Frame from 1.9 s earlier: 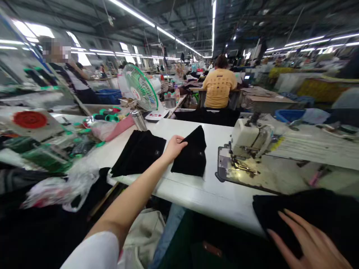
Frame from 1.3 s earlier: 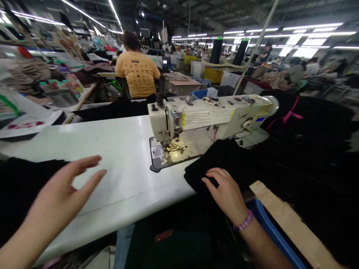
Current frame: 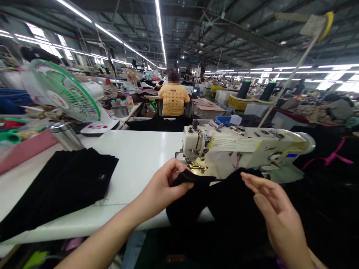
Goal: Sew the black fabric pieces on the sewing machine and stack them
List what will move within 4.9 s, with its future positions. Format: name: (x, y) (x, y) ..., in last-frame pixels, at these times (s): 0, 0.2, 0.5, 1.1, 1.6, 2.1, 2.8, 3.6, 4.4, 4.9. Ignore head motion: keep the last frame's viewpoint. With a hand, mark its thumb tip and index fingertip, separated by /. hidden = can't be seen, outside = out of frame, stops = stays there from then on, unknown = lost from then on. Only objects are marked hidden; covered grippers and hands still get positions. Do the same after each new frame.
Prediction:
black fabric piece with small label: (205, 196) (200, 194) (187, 199) (190, 210) (188, 211) (187, 213) (186, 218) (178, 205) (185, 209) (177, 211)
left hand: (192, 185)/(186, 178) (195, 195)/(195, 167) (185, 181)/(184, 162) (186, 187)/(195, 177) (189, 183)/(197, 177) (191, 184)/(198, 182) (188, 184)/(194, 184) unknown
right hand: (247, 195)/(247, 181) (210, 197)/(211, 178) (201, 194)/(203, 179) (201, 185)/(202, 187) (197, 184)/(197, 184) (198, 186)/(200, 186) (198, 191)/(197, 191) (211, 182)/(212, 168) (196, 189)/(193, 185) (192, 197)/(187, 184)

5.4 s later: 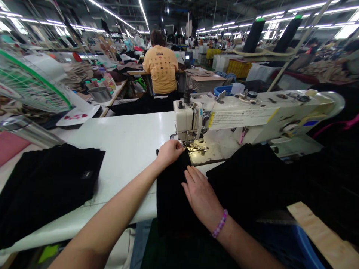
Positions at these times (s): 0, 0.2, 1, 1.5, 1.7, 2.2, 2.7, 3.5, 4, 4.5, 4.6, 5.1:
black fabric piece with small label: (175, 188) (175, 188) (175, 191) (171, 191) (164, 196) (154, 204) (165, 197) (174, 194) (174, 193) (174, 180) (174, 176) (172, 162)
left hand: (181, 149)/(180, 153) (181, 148)/(181, 152) (177, 154)/(178, 147) (161, 233)/(157, 238) (158, 232)/(156, 239) (154, 239)/(158, 247) (149, 230)/(156, 243) (153, 228)/(151, 246) (193, 211)/(195, 207) (193, 188)/(196, 177) (193, 187)/(196, 177) (192, 182)/(193, 181)
right hand: (186, 183)/(184, 172) (185, 182)/(183, 171) (187, 184)/(184, 174) (168, 228)/(161, 227) (166, 230)/(161, 233) (164, 232)/(153, 232) (196, 202)/(189, 189) (197, 203)/(201, 214) (206, 206)/(203, 206) (200, 207)/(196, 212) (199, 205)/(196, 210) (193, 184)/(193, 188)

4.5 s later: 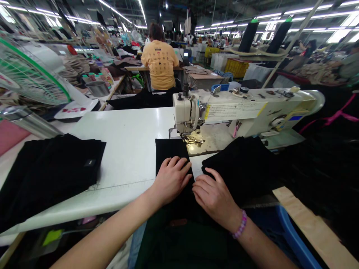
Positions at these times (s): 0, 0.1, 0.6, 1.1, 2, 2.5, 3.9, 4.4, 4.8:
black fabric piece with small label: (173, 163) (172, 161) (170, 151) (169, 141) (165, 131) (159, 137) (74, 164) stops
black fabric piece with small label: (238, 163) (238, 163) (238, 163) (238, 163) (238, 163) (238, 163) (238, 163) (256, 169) (223, 166)
left hand: (189, 174)/(193, 165) (190, 173)/(192, 165) (189, 168)/(190, 168) (185, 159)/(186, 159) (180, 145)/(183, 143) (172, 147)/(170, 148) (140, 160)/(138, 138) (215, 177)/(212, 133) (194, 178)/(196, 170)
right hand: (195, 189)/(192, 194) (195, 187)/(192, 192) (190, 170)/(189, 174) (188, 164)/(187, 166) (197, 168)/(194, 169) (215, 169)/(210, 163) (225, 174)/(224, 177) (302, 146)/(284, 144) (277, 123)/(265, 131)

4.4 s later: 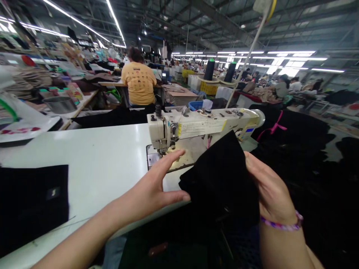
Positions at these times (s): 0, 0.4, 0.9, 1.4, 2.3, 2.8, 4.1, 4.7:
black fabric piece with small label: (224, 179) (198, 181) (160, 179) (134, 196) (167, 214) (160, 210) (148, 206) (162, 213)
left hand: (187, 194)/(183, 151) (166, 198)/(170, 189) (121, 157)/(123, 156) (107, 177)/(116, 171) (160, 188)/(168, 177) (160, 189)/(164, 183) (115, 173)/(114, 174) (159, 179)/(163, 184)
right hand: (243, 159)/(234, 157) (230, 141)/(225, 146) (200, 175)/(204, 181) (177, 168)/(178, 160) (165, 185)/(174, 183) (162, 185)/(169, 181) (176, 178)/(175, 178) (165, 179)/(163, 168)

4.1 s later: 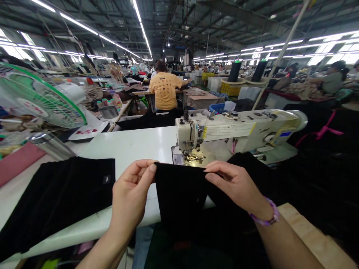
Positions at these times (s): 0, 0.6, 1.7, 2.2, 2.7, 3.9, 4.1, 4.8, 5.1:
black fabric piece with small label: (181, 198) (192, 207) (178, 192) (178, 191) (178, 189) (172, 188) (171, 188) (178, 188) (179, 186)
left hand: (156, 166)/(154, 166) (189, 176)/(192, 180) (182, 158)/(181, 161) (182, 157)/(181, 160) (164, 207)/(162, 203) (163, 231)/(166, 237) (164, 229)/(168, 234) (165, 224)/(165, 241) (165, 225)/(165, 243)
right hand: (206, 176)/(204, 176) (195, 176)/(193, 166) (191, 187)/(185, 178) (191, 187)/(185, 178) (194, 196)/(182, 187) (172, 224)/(164, 226) (171, 226)/(162, 227) (201, 205)/(198, 203) (199, 205)/(200, 210)

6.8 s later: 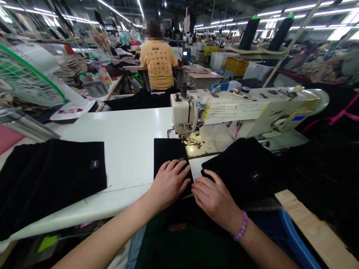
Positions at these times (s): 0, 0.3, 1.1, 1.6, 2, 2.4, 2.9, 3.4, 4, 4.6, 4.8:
black fabric piece with small label: (171, 162) (169, 154) (167, 141) (164, 133) (162, 134) (158, 139) (158, 145) (85, 167) stops
black fabric piece with small label: (240, 165) (240, 165) (240, 165) (240, 165) (240, 165) (240, 165) (240, 165) (240, 165) (234, 165) (223, 171) (215, 180)
left hand: (188, 178)/(192, 168) (186, 168)/(190, 159) (183, 157)/(184, 156) (181, 144)/(181, 148) (179, 148)/(181, 142) (177, 157)/(175, 145) (146, 138)/(142, 138) (59, 151)/(38, 140) (214, 178)/(215, 181) (239, 138)/(237, 156) (235, 161)/(231, 154)
right hand: (195, 191)/(190, 195) (191, 178)/(188, 183) (187, 164)/(186, 166) (190, 167)/(188, 169) (198, 169)/(192, 168) (208, 176)/(203, 172) (217, 184)/(213, 175) (222, 178)/(222, 172) (229, 176)/(227, 176) (233, 203)/(225, 200) (228, 216)/(221, 211)

